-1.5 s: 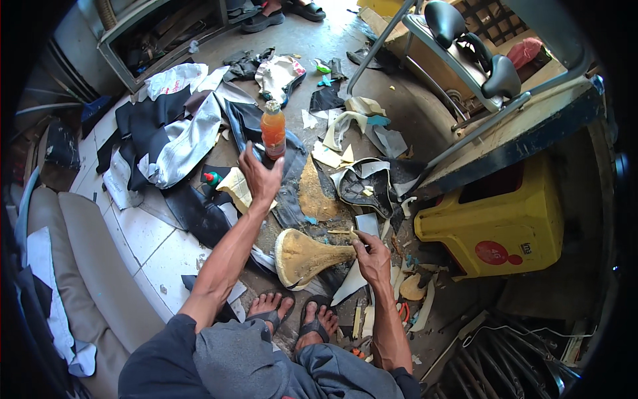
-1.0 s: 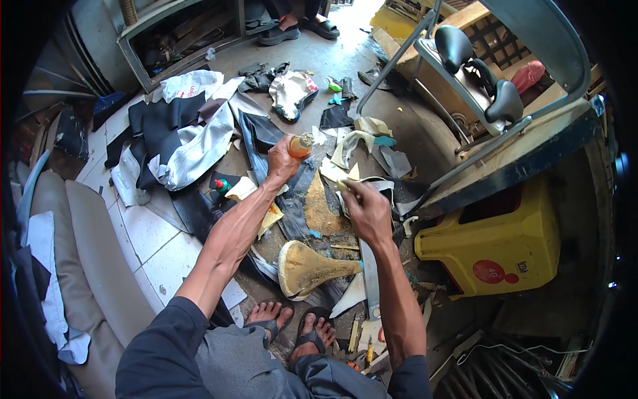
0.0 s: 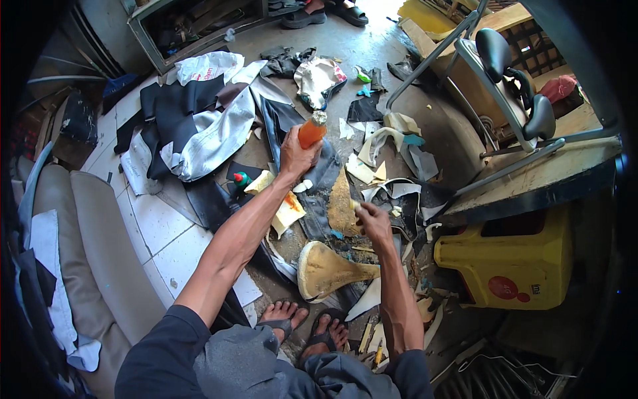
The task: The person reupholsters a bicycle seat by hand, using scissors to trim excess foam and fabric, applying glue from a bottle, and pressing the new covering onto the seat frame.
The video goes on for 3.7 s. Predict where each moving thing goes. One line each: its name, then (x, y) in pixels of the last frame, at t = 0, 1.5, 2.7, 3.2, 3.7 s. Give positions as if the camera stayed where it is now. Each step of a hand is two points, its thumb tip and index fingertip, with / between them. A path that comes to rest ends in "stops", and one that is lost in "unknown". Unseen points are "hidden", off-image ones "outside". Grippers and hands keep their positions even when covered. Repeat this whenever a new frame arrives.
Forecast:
brown triangular foam sheet: (341, 207) (342, 209) (346, 200) (342, 194) (342, 194)
flat rectangular metal blade: (389, 271) (389, 271) (389, 271) (387, 268) (406, 283)
left hand: (321, 142)/(306, 128) (323, 214)/(331, 205) (327, 196)/(329, 189) (319, 196)/(314, 187) (309, 239)/(305, 237)
right hand: (356, 206)/(355, 203) (353, 240)/(344, 233) (417, 302)/(423, 300) (377, 302)/(403, 287) (396, 312)/(420, 301)

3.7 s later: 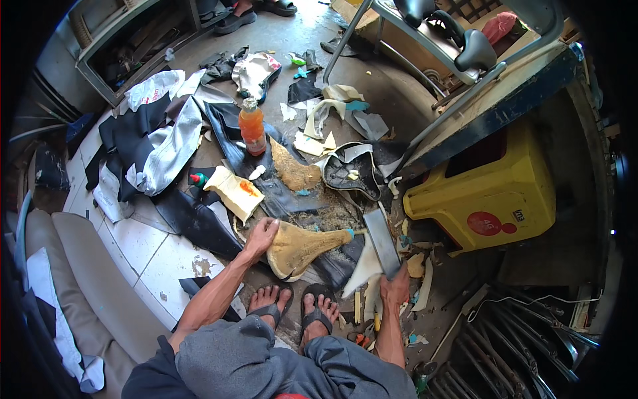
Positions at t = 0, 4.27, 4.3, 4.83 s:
flat rectangular metal blade: (382, 242) (479, 234) stops
left hand: (275, 222)/(271, 222) (520, 203)/(529, 196) (495, 207)/(501, 199) (465, 175)/(460, 168)
right hand: (381, 275)/(403, 259) (406, 248)/(412, 241) (409, 249)/(415, 243) (400, 251)/(413, 238)

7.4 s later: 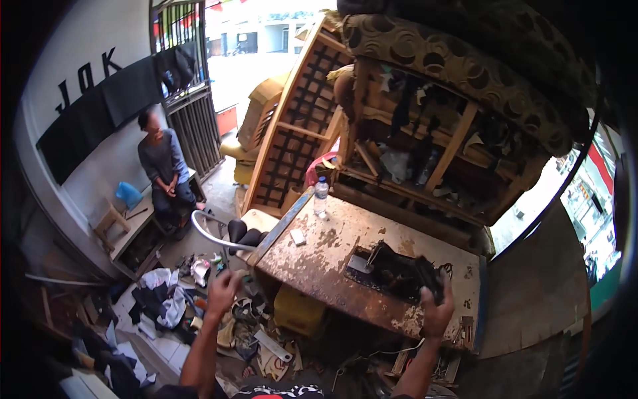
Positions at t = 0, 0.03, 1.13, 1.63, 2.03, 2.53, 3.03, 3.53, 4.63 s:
left hand: (231, 293)/(230, 295) (230, 274)/(230, 271) (209, 342)/(198, 318) (232, 355)/(216, 348) (243, 369)/(229, 366) (227, 374)/(215, 374) (289, 278)/(275, 283) (279, 354)/(275, 356) (243, 368)/(240, 357)
right hand: (422, 295)/(439, 278) (417, 290)/(439, 266) (308, 284)/(334, 259) (327, 233)/(348, 218) (328, 227)/(347, 212) (312, 206)/(329, 197) (319, 243)/(333, 232) (352, 311)/(363, 301) (310, 350)/(313, 348)

